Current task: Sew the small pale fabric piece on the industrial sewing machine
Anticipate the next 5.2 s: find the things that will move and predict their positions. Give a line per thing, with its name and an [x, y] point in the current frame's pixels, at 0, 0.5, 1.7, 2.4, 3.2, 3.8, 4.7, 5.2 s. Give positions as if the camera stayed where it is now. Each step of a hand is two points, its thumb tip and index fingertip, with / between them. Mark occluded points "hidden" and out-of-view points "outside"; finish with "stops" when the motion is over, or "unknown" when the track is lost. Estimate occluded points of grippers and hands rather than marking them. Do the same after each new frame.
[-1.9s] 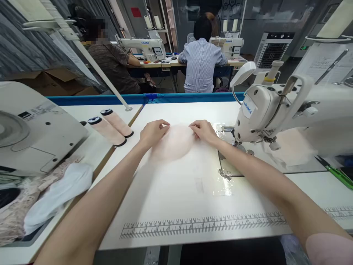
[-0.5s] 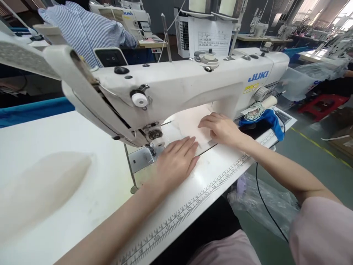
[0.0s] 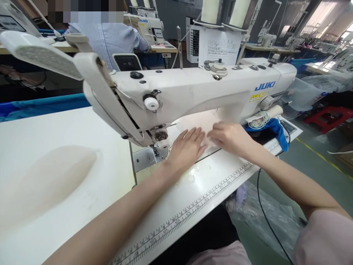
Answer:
small sheer pale pink fabric piece: [203, 137] [182, 200] [158, 187] [156, 188] [155, 190] [153, 197] [163, 185] [167, 185]
left hand: [205, 145]/[204, 133] [187, 199]/[181, 176] [146, 178]/[145, 182] [146, 182]/[149, 180] [147, 184]/[149, 181] [147, 186]/[147, 181] [151, 179]/[147, 168] [159, 189]/[162, 178]
right hand: [215, 137]/[211, 141] [172, 197]/[179, 189] [156, 174]/[155, 170] [156, 179]/[152, 174] [161, 180]/[151, 179] [159, 179]/[156, 180] [161, 169]/[162, 172] [160, 171]/[158, 163]

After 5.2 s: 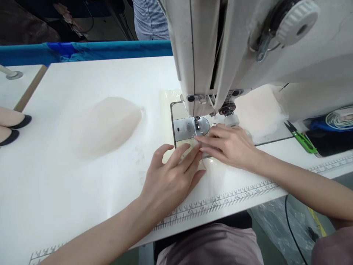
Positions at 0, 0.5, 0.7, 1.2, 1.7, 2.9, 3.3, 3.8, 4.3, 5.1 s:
small sheer pale pink fabric piece: [206, 162] [204, 154] [203, 151] [203, 151] [202, 152] [203, 151] [202, 151] [202, 148] [201, 147] [202, 145]
left hand: [202, 165]/[205, 154] [200, 154]/[206, 141] [198, 152]/[205, 139] [199, 153]/[205, 142] [198, 155]/[203, 143] [198, 154]/[203, 143] [198, 154]/[202, 143] [197, 151]/[204, 138] unknown
right hand: [203, 145]/[199, 136] [208, 141]/[205, 134] [209, 139]/[207, 132] [208, 140]/[205, 133] [208, 147]/[199, 139] [202, 148]/[202, 124] [212, 142]/[204, 137] [210, 144]/[204, 137] [211, 141]/[204, 134] [212, 141]/[205, 135]

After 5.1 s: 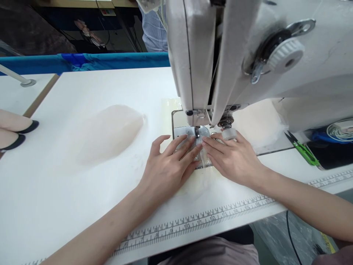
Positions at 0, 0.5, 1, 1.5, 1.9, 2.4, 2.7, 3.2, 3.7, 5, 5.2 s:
small sheer pale pink fabric piece: [201, 155] [202, 154] [202, 165] [200, 154] [199, 142] [202, 157] [201, 154] [200, 145] [197, 141] stops
left hand: [196, 158]/[204, 146] [196, 156]/[203, 144] [200, 190]/[195, 174] [186, 155]/[194, 156] [204, 146]/[187, 159] [199, 173]/[203, 165] [199, 174]/[204, 162] [197, 160]/[201, 149] [194, 149]/[200, 144] [192, 157]/[202, 148] [193, 157]/[201, 147]
right hand: [211, 151]/[204, 144] [211, 148]/[203, 142] [214, 172]/[211, 166] [213, 157]/[207, 157] [211, 144]/[206, 145] [211, 163]/[211, 169] [212, 162]/[209, 167] [211, 149]/[205, 152] [206, 145]/[203, 146] [207, 147]/[205, 147] [207, 149]/[205, 146]

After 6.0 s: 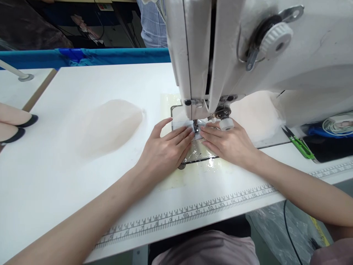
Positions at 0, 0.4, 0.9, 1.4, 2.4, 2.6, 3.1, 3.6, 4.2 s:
small sheer pale pink fabric piece: [195, 132] [195, 130] [196, 134] [197, 138] [197, 140] [198, 142] [198, 142] [199, 132] [202, 131]
left hand: [191, 143]/[199, 134] [191, 143]/[197, 133] [186, 141]/[188, 139] [195, 150]/[200, 141] [202, 160]/[203, 140] [201, 167]/[202, 146] [194, 157]/[199, 148] [196, 140]/[198, 134] [195, 135]/[194, 136]
right hand: [205, 140]/[202, 133] [204, 140]/[200, 133] [215, 136]/[202, 140] [215, 140]/[203, 137] [208, 139]/[201, 134] [210, 143]/[202, 142] [209, 147]/[202, 151] [206, 133]/[204, 134] [205, 130]/[203, 130]

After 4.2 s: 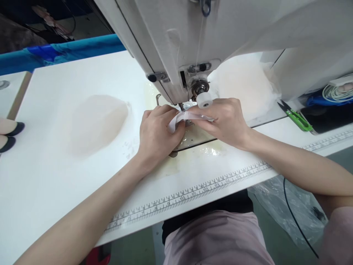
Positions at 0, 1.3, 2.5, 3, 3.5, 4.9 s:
small sheer pale pink fabric piece: [188, 116] [187, 123] [183, 124] [182, 123] [181, 120] [178, 115]
left hand: [181, 121]/[181, 123] [180, 126]/[186, 126] [181, 138]/[189, 127] [179, 142]/[188, 132] [179, 137]/[186, 125] [183, 140]/[186, 125]
right hand: [186, 113]/[189, 115] [189, 127]/[189, 130] [198, 133]/[193, 139] [198, 132]/[192, 136] [198, 127]/[191, 131] [198, 123]/[190, 125]

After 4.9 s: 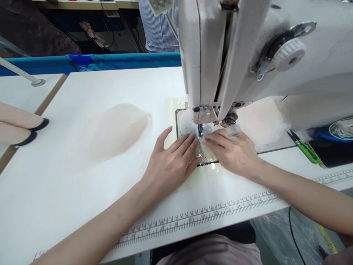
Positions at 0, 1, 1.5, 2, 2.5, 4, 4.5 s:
small sheer pale pink fabric piece: [198, 132] [197, 132] [201, 159] [196, 158] [192, 163] [198, 171] [198, 170]
left hand: [200, 157]/[204, 142] [196, 151]/[195, 139] [194, 158]/[191, 153] [205, 162]/[199, 150] [193, 158]/[195, 157] [189, 159]/[207, 153] [190, 158]/[206, 149]
right hand: [216, 142]/[206, 142] [223, 136]/[210, 135] [210, 150]/[209, 145] [209, 163]/[205, 160] [206, 160]/[204, 156] [209, 159]/[205, 158] [211, 156]/[204, 157]

